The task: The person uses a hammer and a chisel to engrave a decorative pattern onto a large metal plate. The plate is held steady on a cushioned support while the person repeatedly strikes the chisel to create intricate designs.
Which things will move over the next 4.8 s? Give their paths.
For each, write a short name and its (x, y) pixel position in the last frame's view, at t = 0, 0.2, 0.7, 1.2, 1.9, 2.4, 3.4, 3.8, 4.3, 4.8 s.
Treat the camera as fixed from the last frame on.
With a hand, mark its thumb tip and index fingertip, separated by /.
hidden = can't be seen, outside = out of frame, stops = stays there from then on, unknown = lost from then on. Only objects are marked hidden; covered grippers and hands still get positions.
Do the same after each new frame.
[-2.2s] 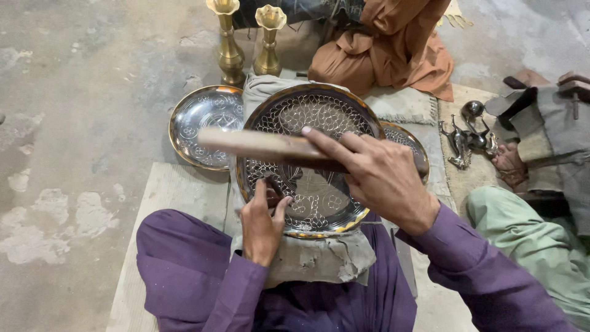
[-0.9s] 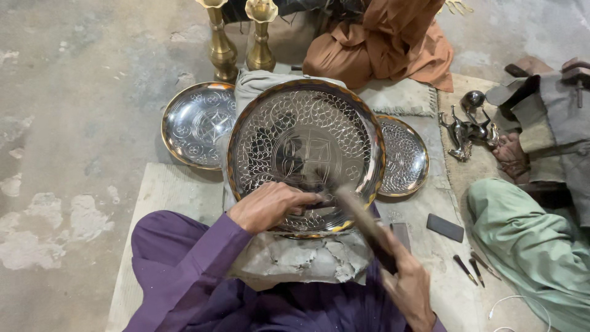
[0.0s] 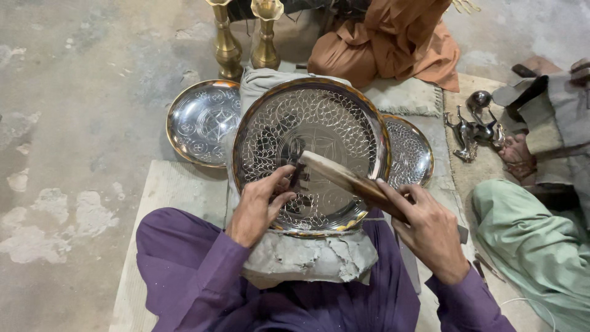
long wooden mallet stick: (373, 193) (390, 166) (365, 153) (348, 153) (380, 249) (374, 271) (358, 170) (358, 175) (366, 170) (368, 182)
small dark metal chisel: (296, 176) (297, 177) (291, 176) (281, 181) (321, 197) (324, 206) (284, 182) (290, 186) (294, 182) (302, 185)
left hand: (293, 195)/(293, 166) (290, 194)/(294, 166) (291, 197)/(286, 170) (286, 198)/(278, 170) (301, 210)/(322, 187) (305, 216)/(329, 201) (291, 198)/(280, 172) (292, 200)/(287, 173) (296, 201)/(290, 173) (297, 201)/(301, 175)
right hand: (392, 218)/(380, 179) (392, 199)/(398, 151) (377, 186)/(377, 136) (370, 185)/(358, 131) (361, 281)/(381, 246) (357, 294)/(390, 269) (374, 198)/(371, 152) (371, 181)/(339, 149) (388, 193)/(371, 149) (386, 194)/(362, 159)

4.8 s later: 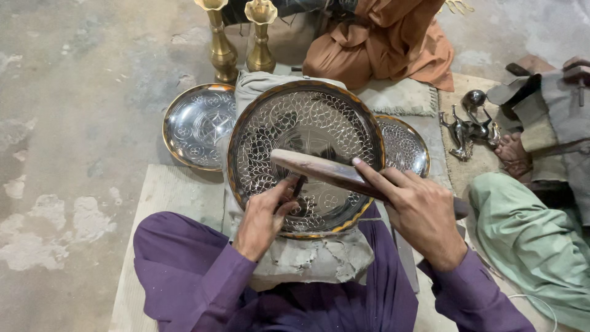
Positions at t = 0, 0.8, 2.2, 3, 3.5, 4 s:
long wooden mallet stick: (364, 182) (396, 243) (331, 158) (377, 208) (374, 271) (390, 262)
small dark metal chisel: (299, 186) (294, 183) (270, 190) (321, 199) (320, 209) (321, 204)
left hand: (294, 202)/(298, 176) (289, 197)/(293, 171) (281, 202)/(267, 181) (303, 214)/(321, 193) (303, 220)/(328, 203) (301, 217)/(323, 199)
right hand: (382, 194)/(358, 159) (398, 274)/(406, 225) (354, 171)/(318, 133) (381, 246)/(385, 202) (356, 299)/(383, 271) (369, 283)/(396, 258)

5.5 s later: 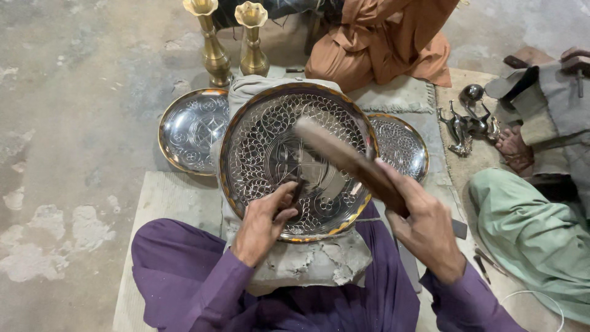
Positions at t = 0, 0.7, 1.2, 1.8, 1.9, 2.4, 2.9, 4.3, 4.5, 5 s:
long wooden mallet stick: (371, 175) (401, 247) (377, 219) (338, 165) (328, 162) (317, 164) (335, 174) (403, 236) (391, 228) (387, 196)
small dark metal chisel: (298, 192) (317, 207) (268, 195) (267, 198) (264, 199) (262, 200) (266, 198) (320, 207) (314, 203) (305, 194)
left hand: (295, 211)/(295, 184) (295, 221)/(319, 200) (280, 209)/(267, 186) (278, 208)/(264, 193) (277, 210)/(259, 191) (281, 209)/(260, 196) (279, 205)/(264, 187) (305, 220)/(326, 201) (297, 218)/(323, 193) (297, 210)/(303, 182)
right hand: (391, 207)/(381, 157) (389, 263)/(407, 227) (386, 244)/(381, 200) (360, 175)/(323, 144) (361, 175)/(316, 139) (336, 168)/(297, 143) (358, 180)/(323, 151) (392, 246)/(415, 219) (392, 247)/(404, 212) (396, 221)/(398, 176)

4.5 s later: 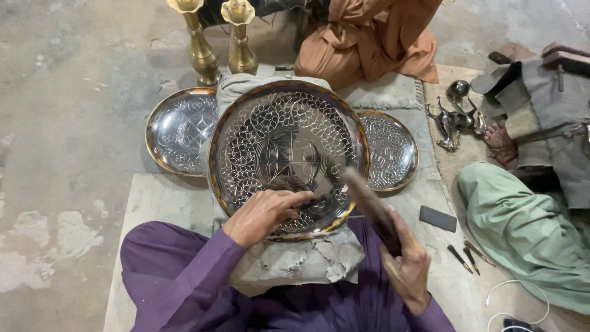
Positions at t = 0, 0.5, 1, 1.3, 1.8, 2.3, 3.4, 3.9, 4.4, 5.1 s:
long wooden mallet stick: (383, 224) (379, 192) (360, 183) (345, 168) (339, 152) (345, 158) (386, 250) (402, 273) (389, 251) (374, 245)
small dark metal chisel: (306, 201) (297, 192) (270, 191) (270, 194) (280, 190) (283, 189) (313, 207) (313, 217) (312, 198) (313, 204)
left hand: (290, 217)/(315, 192) (290, 209)/(295, 180) (282, 206)/(268, 181) (281, 206)/(265, 183) (287, 208)/(276, 182) (288, 207)/(278, 179) (293, 223)/(317, 200) (294, 225)/(320, 209) (302, 215)/(317, 186) (299, 220)/(320, 198)
right hand: (384, 243)/(395, 208) (387, 217)/(388, 173) (384, 195)/(356, 164) (367, 169)/(328, 148) (364, 184)/(342, 131) (364, 184)/(349, 137) (384, 268)/(393, 240) (379, 278)/(397, 260) (384, 276)/(397, 242) (382, 272)/(384, 237)

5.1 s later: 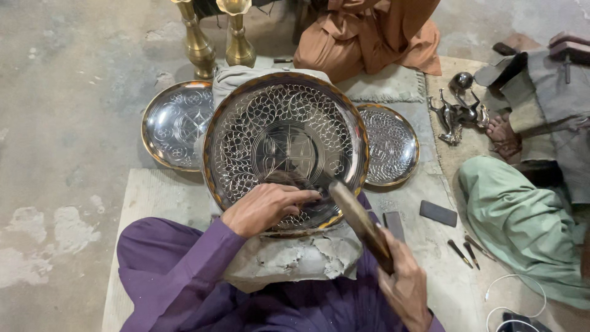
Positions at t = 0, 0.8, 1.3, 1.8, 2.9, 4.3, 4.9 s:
long wooden mallet stick: (373, 240) (366, 189) (365, 178) (323, 151) (359, 157) (394, 242) (429, 263)
small dark metal chisel: (312, 199) (297, 190) (286, 184) (269, 189) (295, 186) (314, 207) (301, 186)
left hand: (297, 216)/(318, 193) (290, 206)/(297, 178) (282, 203)/(280, 175) (283, 202)/(263, 180) (292, 205)/(292, 177) (295, 220)/(317, 197) (297, 204)/(306, 176)
right hand: (381, 267)/(384, 232) (392, 212)/(371, 176) (393, 197)/(357, 157) (357, 173)/(335, 127) (371, 194)/(366, 145) (380, 258)/(394, 239) (379, 268)/(393, 259)

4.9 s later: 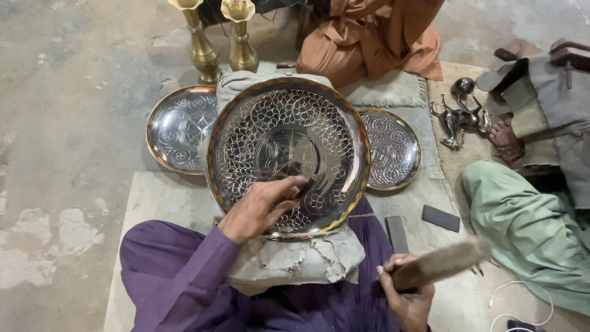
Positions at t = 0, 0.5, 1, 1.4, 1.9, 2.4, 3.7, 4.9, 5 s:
long wooden mallet stick: (431, 267) (414, 225) (401, 202) (359, 175) (332, 168) (314, 164) (330, 161) (373, 183) (374, 185)
small dark metal chisel: (303, 189) (317, 199) (311, 197) (299, 188) (275, 188) (270, 190) (291, 182) (303, 194) (305, 196)
left hand: (299, 207)/(308, 179) (304, 212)/(325, 192) (299, 209)/(315, 186) (290, 204)/(295, 176) (285, 204)/(274, 178) (285, 201)/(265, 184) (293, 203)/(287, 176) (298, 211)/(307, 181) (296, 211)/(314, 183)
right hand: (381, 273)/(395, 264) (374, 246)/(382, 240) (370, 229)/(381, 219) (384, 203)/(374, 163) (362, 177)/(326, 147) (347, 182)/(321, 142) (364, 180)/(347, 146) (393, 206)/(391, 178) (382, 218)/(380, 188)

